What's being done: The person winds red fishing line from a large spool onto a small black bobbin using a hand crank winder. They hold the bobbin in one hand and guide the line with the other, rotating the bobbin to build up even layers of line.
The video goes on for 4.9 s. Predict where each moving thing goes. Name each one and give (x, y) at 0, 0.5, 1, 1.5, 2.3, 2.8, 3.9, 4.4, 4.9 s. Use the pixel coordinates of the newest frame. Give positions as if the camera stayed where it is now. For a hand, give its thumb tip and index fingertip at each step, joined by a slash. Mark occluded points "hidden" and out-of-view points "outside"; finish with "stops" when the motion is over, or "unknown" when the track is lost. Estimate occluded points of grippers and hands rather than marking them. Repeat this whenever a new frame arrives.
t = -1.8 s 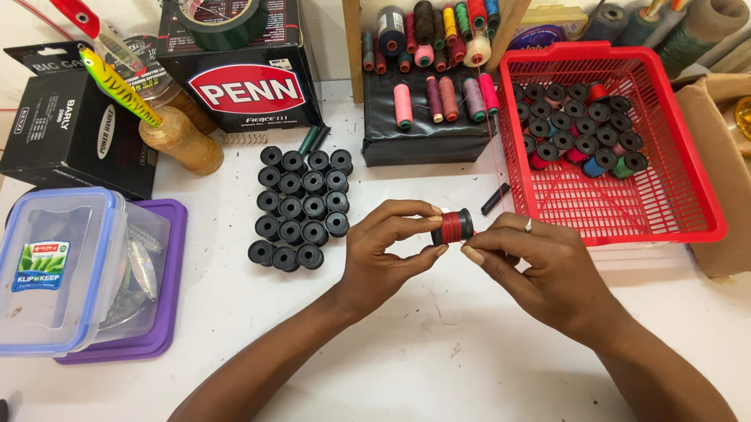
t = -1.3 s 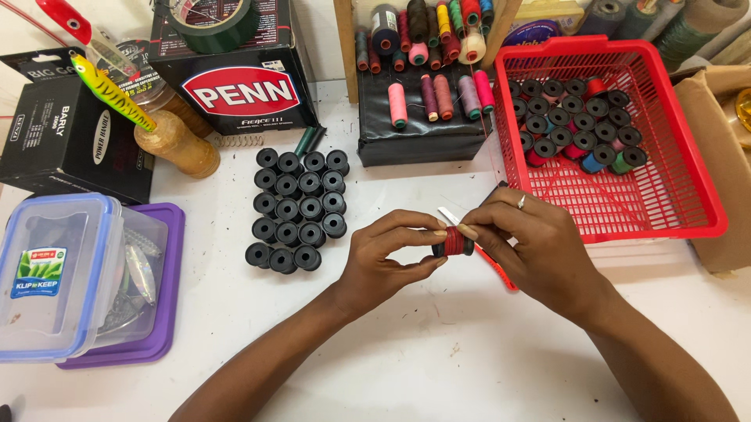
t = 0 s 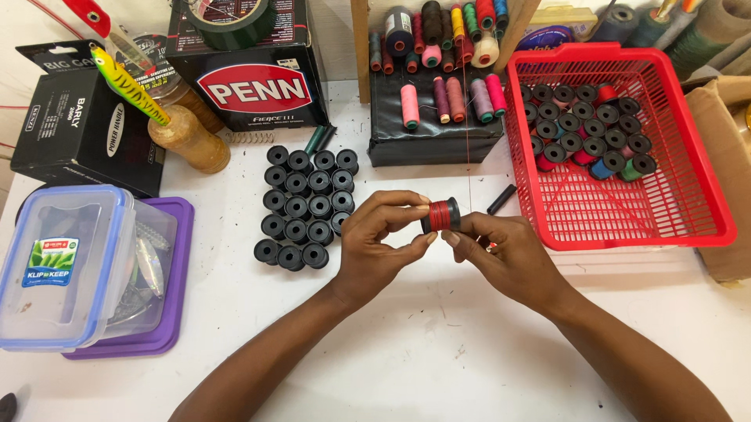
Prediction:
small black bobbin wound with red line: (440, 216) (440, 214) (453, 231) (463, 248) (445, 227) (446, 222) (467, 258) (461, 251) (454, 238)
left hand: (435, 232)/(428, 209) (435, 233)/(428, 208) (448, 249)/(446, 223) (455, 263)/(458, 243) (441, 243)/(432, 217) (440, 241)/(434, 216) (456, 273)/(460, 255) (451, 267)/(452, 249) (447, 254)/(443, 231)
right hand: (450, 237)/(445, 245) (457, 253)/(447, 253) (473, 232)/(467, 234) (471, 221)/(468, 222) (458, 239)/(448, 241) (464, 255)/(452, 254) (471, 233)/(466, 235) (470, 221)/(462, 226) (461, 233)/(451, 237)

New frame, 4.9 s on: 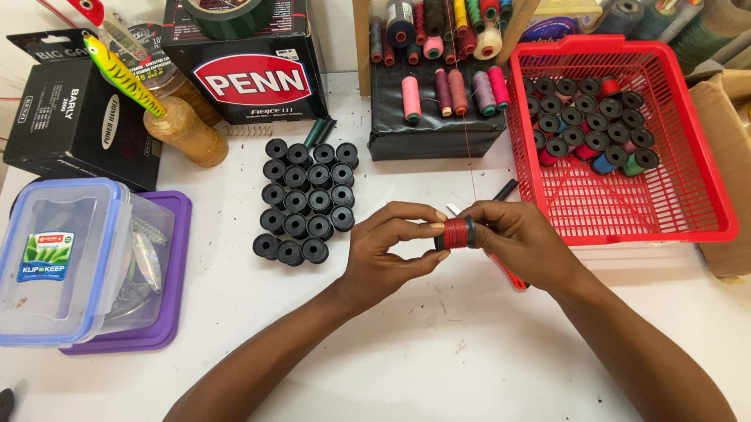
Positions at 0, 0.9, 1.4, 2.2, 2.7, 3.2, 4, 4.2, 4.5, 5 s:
small black bobbin wound with red line: (455, 233) (453, 221) (466, 242) (457, 239) (446, 216) (470, 252) (455, 207) (449, 209) (447, 220) (455, 230)
left hand: (448, 249)/(444, 226) (447, 240)/(440, 214) (457, 257)/(452, 237) (452, 257)/(444, 231) (440, 236)/(433, 210) (460, 268)/(455, 248) (451, 223)/(442, 198) (446, 224)/(440, 201) (442, 234)/(438, 209) (447, 243)/(444, 219)
right hand: (462, 228)/(452, 232) (481, 248)/(468, 250) (480, 232)/(481, 227) (469, 234)/(459, 241) (473, 254)/(461, 255) (484, 221)/(484, 222) (470, 232)/(463, 234) (464, 238)/(459, 236) (464, 236)/(463, 234) (474, 208)/(470, 207)

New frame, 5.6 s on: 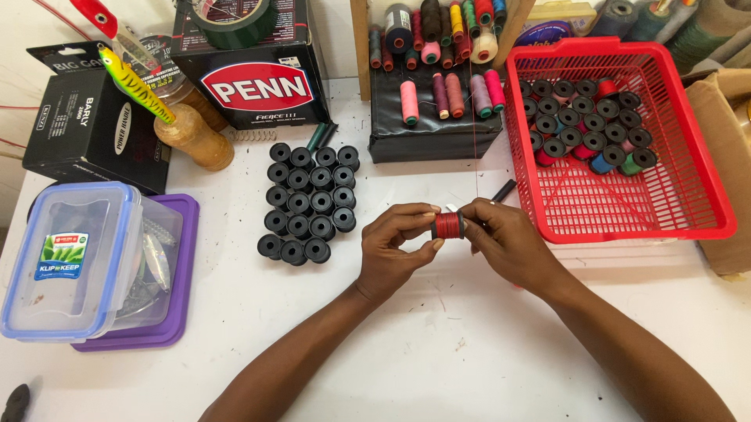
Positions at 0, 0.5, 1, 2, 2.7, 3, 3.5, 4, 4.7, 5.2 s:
small black bobbin wound with red line: (447, 225) (445, 217) (456, 231) (455, 234) (448, 216) (455, 221) (471, 246) stops
left hand: (443, 241)/(435, 215) (443, 232)/(433, 209) (451, 244)/(447, 220) (453, 250)/(443, 223) (446, 231)/(433, 207) (451, 236)/(441, 212) (463, 260)/(462, 235) (463, 261)/(460, 241) (464, 265)/(462, 244) (460, 260)/(456, 239)
right hand: (459, 221)/(452, 225) (461, 244)/(452, 244) (478, 231)/(472, 228) (466, 226)/(453, 230) (465, 247)/(455, 247) (477, 245)/(469, 245) (481, 225)/(475, 229) (488, 222)/(482, 228) (484, 222)/(476, 225) (471, 228)/(462, 237)

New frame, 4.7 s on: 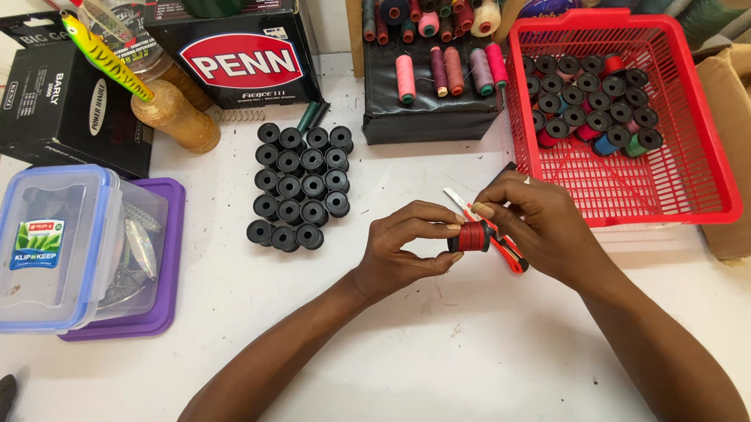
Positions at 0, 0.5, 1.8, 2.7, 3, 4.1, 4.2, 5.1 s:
small black bobbin wound with red line: (469, 237) (466, 232) (468, 227) (464, 228) (447, 202) (463, 228) (463, 229) (446, 199)
left hand: (462, 251)/(460, 230) (457, 246)/(454, 225) (463, 243)/(457, 216) (456, 242)/(450, 216) (444, 220)/(432, 191) (455, 243)/(451, 216) (454, 244)/(451, 217) (442, 216)/(432, 191)
right hand: (483, 206)/(475, 209) (469, 213)/(460, 222) (482, 215)/(477, 218) (466, 207)/(456, 214) (458, 220)/(451, 232) (474, 201)/(465, 204) (473, 202)/(468, 206) (456, 232)/(453, 239)

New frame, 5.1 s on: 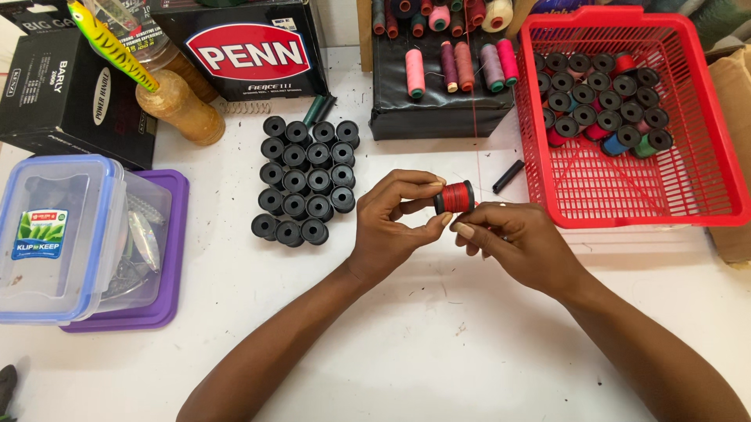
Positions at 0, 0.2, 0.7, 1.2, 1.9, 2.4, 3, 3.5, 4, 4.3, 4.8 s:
small black bobbin wound with red line: (454, 197) (458, 201) (473, 226) (480, 240) (456, 200) (473, 223) (481, 244) (461, 208) (457, 199) (457, 199) (470, 216)
left hand: (450, 214)/(441, 188) (454, 215)/(444, 189) (465, 241)/(463, 214) (470, 254)/(469, 230) (450, 216)/(443, 191) (466, 240)/(460, 217) (469, 259)/(470, 234) (456, 223)/(446, 196) (453, 216)/(441, 189) (456, 214)/(442, 189) (465, 232)/(459, 206)
right hand: (462, 230)/(459, 238) (470, 235)/(463, 237) (488, 217)/(484, 219) (483, 215)/(474, 222) (469, 235)/(463, 239) (493, 225)/(493, 226) (481, 217)/(474, 227) (464, 224)/(454, 233) (473, 241)/(461, 241) (474, 246)/(460, 246) (493, 227)/(490, 228)

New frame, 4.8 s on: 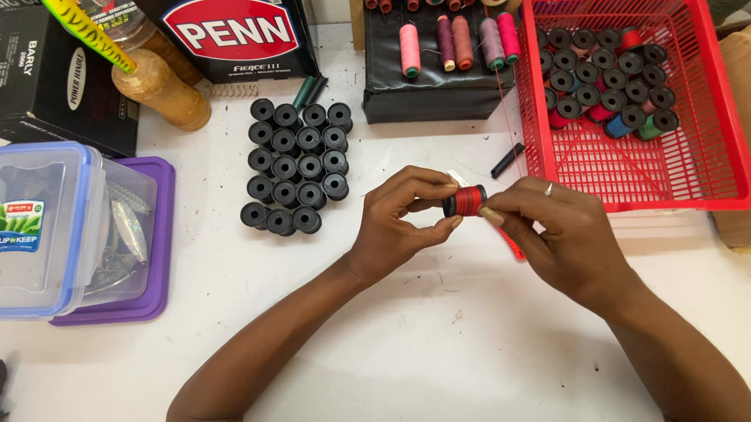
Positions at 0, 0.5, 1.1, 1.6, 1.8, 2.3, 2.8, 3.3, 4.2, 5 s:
small black bobbin wound with red line: (466, 202) (475, 223) (469, 216) (449, 182) (456, 188) (474, 216) (480, 230) (487, 230) (468, 216) (477, 232)
left hand: (460, 218)/(454, 191) (463, 240)/(463, 214) (460, 234)/(455, 202) (444, 198)/(432, 168) (453, 203)/(443, 175) (467, 233)/(462, 204) (467, 242)/(468, 226) (466, 244)/(474, 242) (462, 230)/(455, 203) (468, 248)/(461, 215)
right hand: (490, 213)/(487, 213) (484, 197)/(480, 198) (476, 203)/(465, 207) (463, 224)/(453, 224) (473, 223)/(462, 223) (491, 205)/(491, 205) (486, 205)/(479, 209) (493, 206)/(481, 209) (486, 227)/(484, 218) (481, 206)/(479, 206)

